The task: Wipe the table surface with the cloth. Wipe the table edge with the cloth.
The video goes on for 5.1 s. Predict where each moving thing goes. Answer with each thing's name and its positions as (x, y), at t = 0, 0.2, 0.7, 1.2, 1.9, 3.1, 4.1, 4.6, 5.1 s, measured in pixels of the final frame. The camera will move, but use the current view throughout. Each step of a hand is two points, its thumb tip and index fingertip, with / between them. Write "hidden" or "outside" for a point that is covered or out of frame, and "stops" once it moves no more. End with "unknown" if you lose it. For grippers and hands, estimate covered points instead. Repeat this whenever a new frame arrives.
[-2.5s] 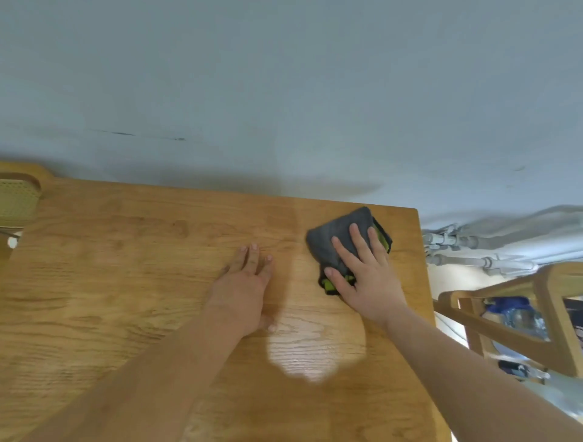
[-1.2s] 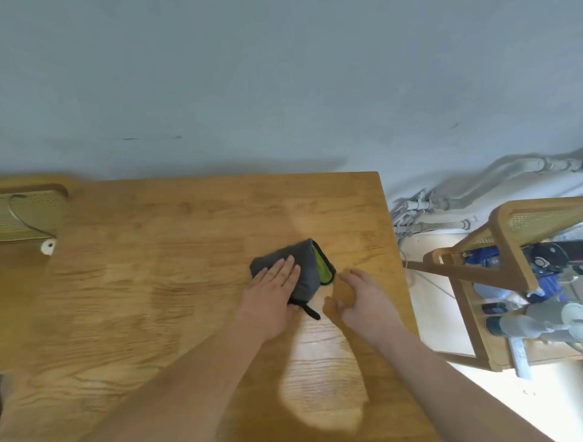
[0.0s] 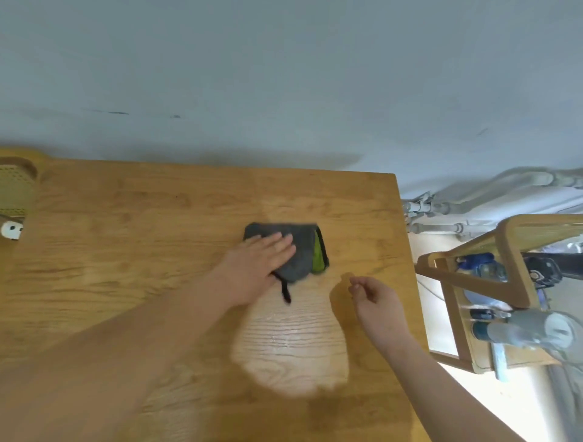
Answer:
gray and green cloth: (287, 250) (296, 244) (410, 362) (276, 402) (227, 440) (409, 320) (423, 223) (400, 181) (408, 202)
left hand: (280, 269)/(294, 238) (306, 267)/(303, 236) (410, 388)/(417, 351) (274, 441)/(273, 406) outside (411, 302)/(419, 314) (379, 253)/(374, 210) stops
right hand: (358, 284)/(351, 278) (392, 308)/(380, 298) (470, 390)/(452, 383) (402, 401)/(396, 394) (394, 429)/(388, 435) (430, 301)/(402, 296) (419, 208)/(424, 204) (401, 185)/(394, 182) (403, 196)/(393, 198)

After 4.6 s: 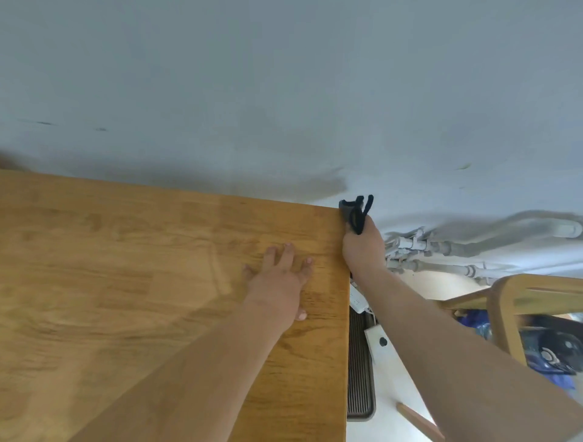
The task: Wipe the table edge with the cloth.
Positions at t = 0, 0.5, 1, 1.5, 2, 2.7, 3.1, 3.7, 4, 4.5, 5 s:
gray and green cloth: (353, 220) (356, 247) (348, 288) outside outside outside outside outside outside outside outside
left hand: (301, 311)/(311, 255) (300, 310)/(309, 254) (303, 312)/(311, 255) outside/(356, 403) outside outside outside outside outside outside outside
right hand: (350, 224)/(347, 219) (348, 240)/(341, 239) (340, 301)/(359, 274) outside outside outside outside outside outside outside outside

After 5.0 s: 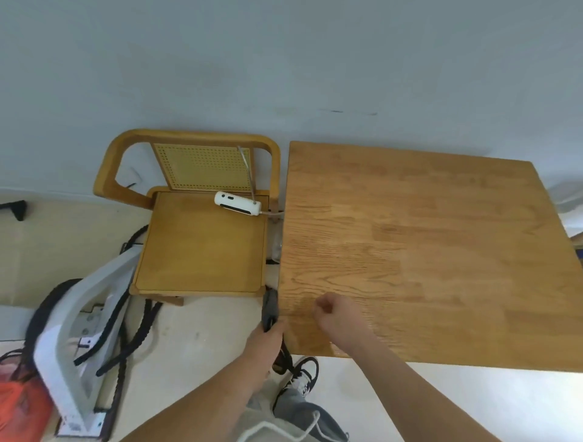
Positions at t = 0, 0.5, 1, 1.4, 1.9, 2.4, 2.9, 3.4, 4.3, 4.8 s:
gray and green cloth: (271, 321) (273, 318) (276, 264) (279, 209) (281, 182) (311, 141) (320, 141) (328, 144) (367, 149) (396, 151)
left hand: (286, 319)/(283, 323) (287, 313)/(282, 325) (290, 260)/(282, 272) (290, 203)/(292, 212) (293, 172)/(288, 181) (313, 141)/(309, 145) (326, 141)/(319, 147) (348, 148)/(341, 146) (370, 180)/(347, 146) (368, 182)/(347, 150)
right hand: (315, 308)/(313, 306) (312, 286)/(310, 282) (310, 242)/(310, 235) (300, 198)/(302, 188) (307, 158)/(309, 155) (331, 148)/(334, 145) (347, 150)/(351, 145) (370, 153)/(368, 141) (365, 148)/(365, 143) (402, 142)/(404, 150)

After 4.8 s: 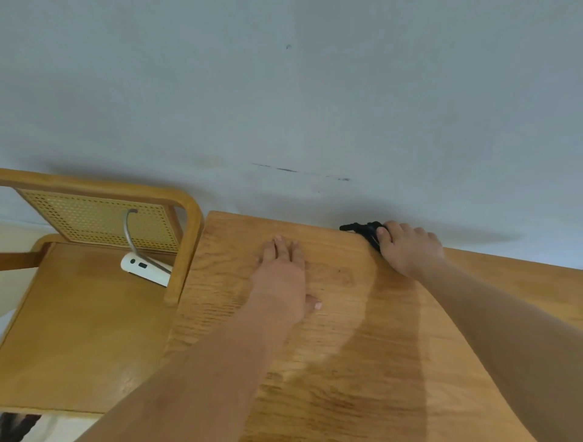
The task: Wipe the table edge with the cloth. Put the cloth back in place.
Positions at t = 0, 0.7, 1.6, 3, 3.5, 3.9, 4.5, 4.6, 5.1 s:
gray and green cloth: (375, 234) (384, 241) (477, 254) outside hidden hidden hidden hidden hidden
left hand: (319, 298)/(294, 235) (325, 302)/(313, 238) (498, 338)/(461, 271) outside unknown
right hand: (385, 227)/(388, 231) (388, 243)/(387, 226) (482, 253)/(471, 247) outside unknown

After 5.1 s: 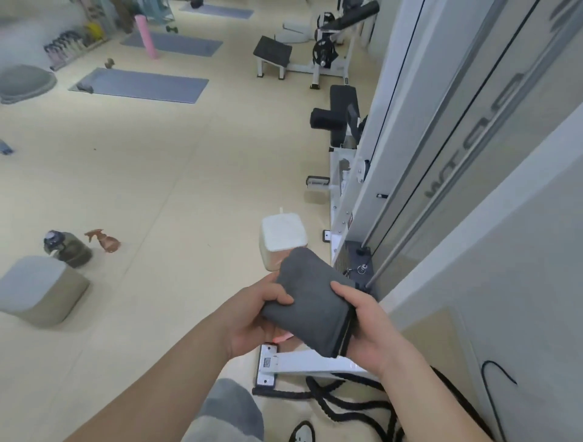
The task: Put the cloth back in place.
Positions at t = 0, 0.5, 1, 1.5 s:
gray and green cloth: (312, 302) (282, 214) (284, 197) (286, 183)
left hand: (292, 306)/(309, 278) (276, 198)/(283, 203) (277, 186)/(284, 187) (283, 185)/(288, 183)
right hand: (332, 285)/(317, 285) (299, 203)/(292, 206) (296, 205)/(292, 207) (301, 187)/(298, 191)

